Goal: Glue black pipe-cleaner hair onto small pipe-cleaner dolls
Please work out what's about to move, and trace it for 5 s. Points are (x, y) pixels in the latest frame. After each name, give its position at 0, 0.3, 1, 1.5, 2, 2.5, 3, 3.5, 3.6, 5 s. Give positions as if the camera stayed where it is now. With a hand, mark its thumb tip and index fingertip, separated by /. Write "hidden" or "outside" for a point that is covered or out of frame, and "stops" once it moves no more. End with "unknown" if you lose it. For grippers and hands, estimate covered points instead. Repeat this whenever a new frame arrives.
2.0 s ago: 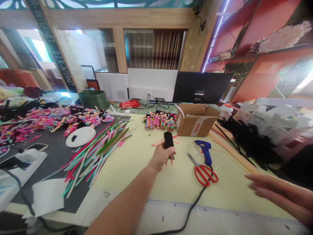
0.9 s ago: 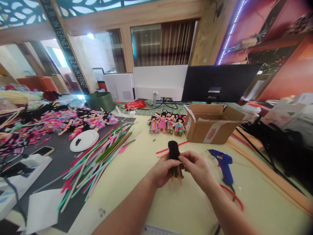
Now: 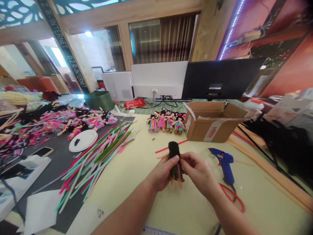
pipe-cleaner doll with black hair and green-pink striped skirt: (175, 162) (176, 162) (174, 160) (176, 162) (177, 159) (182, 164) (180, 157) (177, 152) (177, 153) (187, 171)
left hand: (180, 156)/(182, 156) (181, 157)/(184, 157) (168, 148)/(184, 158) (173, 151)/(181, 157) (181, 162)/(182, 153) (188, 165)/(187, 162) (183, 163)/(184, 155) (183, 160)/(175, 151) (183, 159)/(175, 151) (190, 168)/(186, 150)
right hand: (180, 159)/(178, 160) (180, 160)/(179, 161) (181, 158)/(178, 159) (180, 158)/(178, 160) (184, 155)/(182, 154) (188, 153)/(188, 155) (183, 154)/(180, 148) (182, 156)/(178, 148) (182, 156)/(178, 149) (188, 163)/(185, 151)

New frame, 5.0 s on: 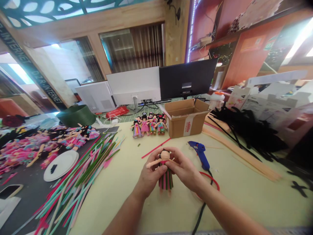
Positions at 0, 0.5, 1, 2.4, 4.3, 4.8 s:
pipe-cleaner doll with black hair and green-pink striped skirt: (165, 169) (167, 164) (167, 165) (166, 166) (165, 161) (159, 158)
left hand: (167, 166)/(164, 150) (167, 163)/(162, 153) (167, 163)/(163, 155) (166, 163)/(162, 156) (168, 163)/(166, 157) (166, 164)/(160, 155)
right hand: (166, 162)/(163, 150) (169, 159)/(169, 155) (168, 160)/(168, 157) (168, 161)/(169, 152) (168, 162)/(167, 159) (167, 163)/(165, 163)

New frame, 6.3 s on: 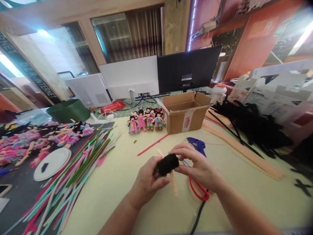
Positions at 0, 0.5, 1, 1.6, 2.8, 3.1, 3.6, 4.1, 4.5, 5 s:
pipe-cleaner doll with black hair and green-pink striped skirt: (164, 166) (166, 167) (166, 169) (165, 168) (166, 170) (167, 172) (166, 171) (158, 158) (161, 158) (162, 159)
left hand: (172, 181)/(167, 162) (167, 171)/(168, 163) (169, 174)/(170, 165) (169, 174)/(169, 164) (167, 178)/(168, 166) (168, 183)/(169, 168) (165, 182)/(168, 171) (162, 168)/(158, 155) (163, 168)/(159, 157) (167, 168)/(162, 157)
right hand: (174, 166)/(170, 155) (174, 166)/(169, 158) (175, 169)/(169, 161) (173, 171)/(167, 160) (172, 172)/(166, 164) (170, 175)/(163, 168) (171, 174)/(162, 168) (171, 155)/(172, 161) (171, 155)/(174, 158) (166, 159)/(175, 156)

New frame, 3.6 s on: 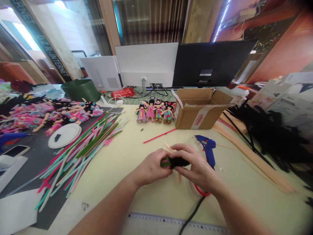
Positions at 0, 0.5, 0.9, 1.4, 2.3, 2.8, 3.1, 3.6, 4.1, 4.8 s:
pipe-cleaner doll with black hair and green-pink striped skirt: (173, 162) (166, 148) (168, 149) (170, 150) (173, 148) (173, 147) (173, 148) (172, 149) stops
left hand: (170, 171)/(174, 162) (169, 158)/(167, 145) (170, 158)/(167, 148) (174, 159)/(170, 148) (169, 150)/(170, 146) (167, 148)/(171, 146) (171, 153)/(170, 147) (174, 157)/(171, 145) (171, 159)/(173, 148) (170, 157)/(173, 147)
right hand: (177, 165)/(170, 158) (180, 148)/(179, 154) (181, 148)/(183, 152) (174, 151)/(183, 150) (179, 145)/(178, 154) (179, 146)/(178, 151) (177, 148)/(179, 153) (171, 154)/(176, 153) (171, 154)/(174, 154) (170, 156)/(174, 154)

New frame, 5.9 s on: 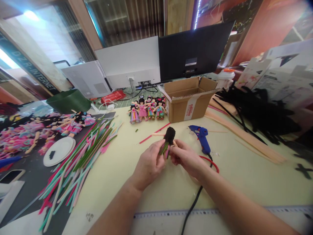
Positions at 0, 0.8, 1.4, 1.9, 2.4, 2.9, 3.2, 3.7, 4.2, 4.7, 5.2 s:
pipe-cleaner doll with black hair and green-pink striped skirt: (167, 144) (171, 148) (170, 147) (168, 148) (167, 146) (161, 144) (161, 146) (161, 146) (157, 145) stops
left hand: (163, 155)/(167, 141) (163, 156)/(170, 144) (164, 154)/(168, 144) (163, 154)/(167, 145) (163, 146)/(165, 142) (158, 143)/(164, 144) (160, 147)/(165, 146) stops
right hand: (168, 148)/(170, 148) (169, 153)/(170, 151) (168, 153)/(169, 151) (166, 152)/(167, 152) (168, 146)/(171, 149) (171, 140)/(173, 145) (169, 143)/(173, 147) (165, 149)/(170, 151) (163, 152)/(167, 156) (162, 155)/(165, 158) (165, 155)/(169, 158)

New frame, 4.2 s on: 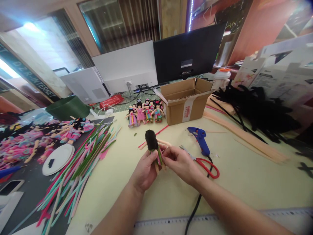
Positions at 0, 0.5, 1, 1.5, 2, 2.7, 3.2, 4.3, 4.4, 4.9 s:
left hand: (158, 150)/(163, 147) (159, 150)/(161, 147) (159, 150)/(163, 148) (163, 155)/(160, 147) (161, 153)/(160, 150) (157, 148)/(166, 150) (155, 147)/(162, 150) (150, 144)/(162, 149) (148, 143)/(162, 148) (160, 151)/(157, 141)
right hand: (160, 156)/(165, 160) (160, 159)/(164, 163) (163, 159)/(167, 163) (169, 144)/(171, 153) (165, 149)/(167, 157) (161, 164)/(157, 165) (164, 159)/(159, 157) (164, 159)/(158, 157) (168, 152)/(162, 152) (160, 159)/(160, 152)

